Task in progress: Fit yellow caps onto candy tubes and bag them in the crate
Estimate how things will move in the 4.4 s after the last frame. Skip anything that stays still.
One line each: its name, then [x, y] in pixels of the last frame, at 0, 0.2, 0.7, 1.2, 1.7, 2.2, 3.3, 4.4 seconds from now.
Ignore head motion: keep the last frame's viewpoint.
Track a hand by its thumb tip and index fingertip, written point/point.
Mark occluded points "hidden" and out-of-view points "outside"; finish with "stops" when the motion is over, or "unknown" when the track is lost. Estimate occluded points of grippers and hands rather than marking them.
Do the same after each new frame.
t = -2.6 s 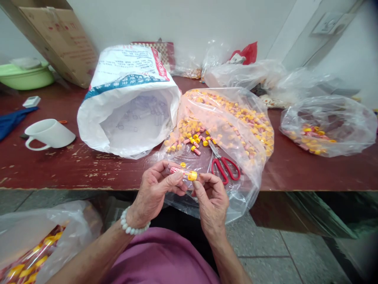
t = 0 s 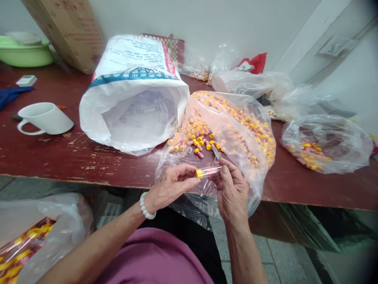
clear plastic tube: [211, 170] [209, 181] [214, 198] [209, 202] [208, 209] [207, 209] [217, 210] [203, 186]
yellow cap with pink insert: [200, 174] [201, 179] [201, 195] [202, 200] [199, 203] [199, 203] [182, 181] [201, 174]
left hand: [200, 180]/[204, 174] [201, 186]/[206, 179] [196, 200]/[206, 191] [192, 203]/[206, 197] [190, 206]/[203, 203] [189, 204]/[196, 207] [183, 191]/[185, 197] [198, 175]/[197, 172]
right hand: [223, 167]/[220, 160] [210, 183]/[209, 170] [209, 204]/[208, 191] [205, 210]/[203, 190] [201, 214]/[200, 200] [202, 213]/[202, 197] [208, 212]/[208, 196] [197, 181]/[211, 162]

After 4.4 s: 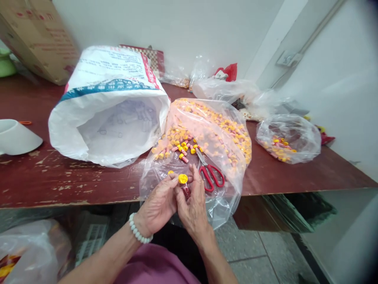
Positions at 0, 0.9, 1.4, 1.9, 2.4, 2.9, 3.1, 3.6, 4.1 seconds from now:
clear plastic tube: [186, 191] [178, 187] [174, 185] [146, 202] [149, 204] [144, 202] [149, 196] [137, 210] [109, 208]
yellow cap with pink insert: [183, 179] [184, 184] [190, 184] hidden hidden hidden hidden hidden hidden
yellow cap with pink insert: hidden hidden hidden hidden hidden [180, 155] [160, 177] [141, 200] [112, 198]
left hand: [180, 180]/[180, 177] [186, 184]/[193, 181] [175, 190]/[177, 177] [153, 187]/[159, 181] [162, 189]/[163, 180] [156, 195]/[159, 186] [156, 200]/[161, 191] [145, 184]/[152, 195] [119, 187]/[122, 189]
right hand: [180, 187]/[192, 166] [187, 172]/[184, 172] [195, 173]/[192, 172] [313, 118]/[309, 122] [219, 147]/[217, 140] [177, 157]/[178, 156] [160, 176]/[163, 174] [140, 214]/[139, 195] [167, 172]/[166, 167]

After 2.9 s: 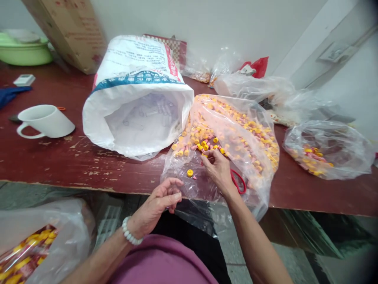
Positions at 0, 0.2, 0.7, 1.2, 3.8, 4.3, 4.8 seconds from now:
clear plastic tube: [170, 200] [175, 195] [166, 209] [139, 202] hidden hidden hidden
yellow cap with pink insert: [204, 155] [187, 177] [170, 199] [141, 193] hidden hidden hidden
clear plastic tube: hidden hidden hidden hidden hidden [166, 165] [175, 187]
left hand: [182, 195]/[183, 185] [183, 201]/[186, 191] [173, 183]/[178, 195] [148, 183]/[151, 185] [139, 126]/[142, 122] [173, 170]/[175, 159] [188, 190]/[190, 185]
right hand: [201, 157]/[201, 156] [189, 177]/[190, 175] [169, 214]/[168, 194] [189, 171]/[187, 166] unknown

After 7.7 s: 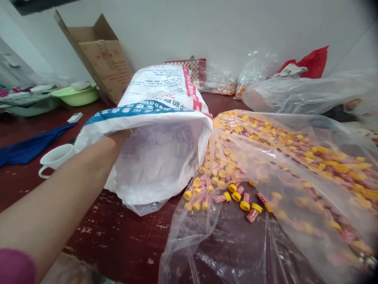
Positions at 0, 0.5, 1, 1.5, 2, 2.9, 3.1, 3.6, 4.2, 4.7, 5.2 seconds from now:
clear plastic tube: hidden hidden hidden [158, 169] outside outside outside outside outside hidden hidden
yellow cap with pink insert: hidden hidden hidden hidden [248, 240] outside outside outside outside [136, 188] [135, 193]
yellow cap with pink insert: hidden hidden hidden hidden hidden hidden hidden hidden hidden [273, 204] [283, 257]

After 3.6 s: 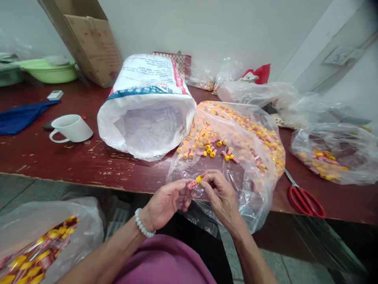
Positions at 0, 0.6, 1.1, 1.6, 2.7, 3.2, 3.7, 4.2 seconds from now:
clear plastic tube: [185, 192] [157, 180] hidden hidden [162, 190] [165, 194] [163, 197] [157, 201]
yellow cap with pink insert: [197, 181] [158, 174] [145, 143] [147, 144] [161, 176] [166, 180] [167, 180] hidden
clear plastic tube: hidden hidden hidden hidden [175, 190] [178, 197] [173, 196] [165, 197]
yellow cap with pink insert: hidden hidden [228, 150] [226, 161] [195, 172] [188, 181] [180, 185] [169, 185]
left hand: [188, 184]/[195, 185] [163, 167]/[165, 167] [143, 145]/[149, 145] [147, 147]/[154, 142] [177, 182]/[180, 178] [184, 191]/[188, 186] [180, 182]/[182, 186] [169, 177]/[174, 184]
right hand: [202, 182]/[201, 187] [206, 180]/[207, 170] [225, 157]/[223, 153] [223, 160]/[224, 157] [195, 173]/[198, 172] [195, 177]/[189, 178] [165, 212]/[177, 181] [159, 210]/[169, 177]

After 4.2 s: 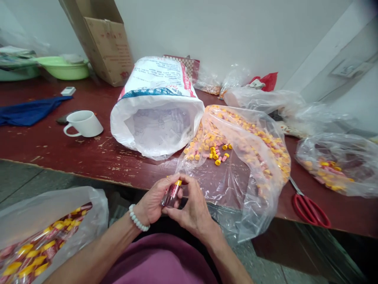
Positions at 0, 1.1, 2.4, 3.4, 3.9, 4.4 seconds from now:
clear plastic tube: hidden hidden [165, 167] hidden hidden [157, 165]
yellow cap with pink insert: hidden [223, 156] [186, 176] [150, 134] [156, 138] [164, 163]
yellow cap with pink insert: hidden hidden hidden hidden [220, 158] [189, 160]
right hand: [168, 207]/[178, 176] [222, 157]/[222, 154] [185, 182]/[184, 173] [215, 159]/[216, 154] [219, 157]/[219, 157] [187, 160]/[190, 156]

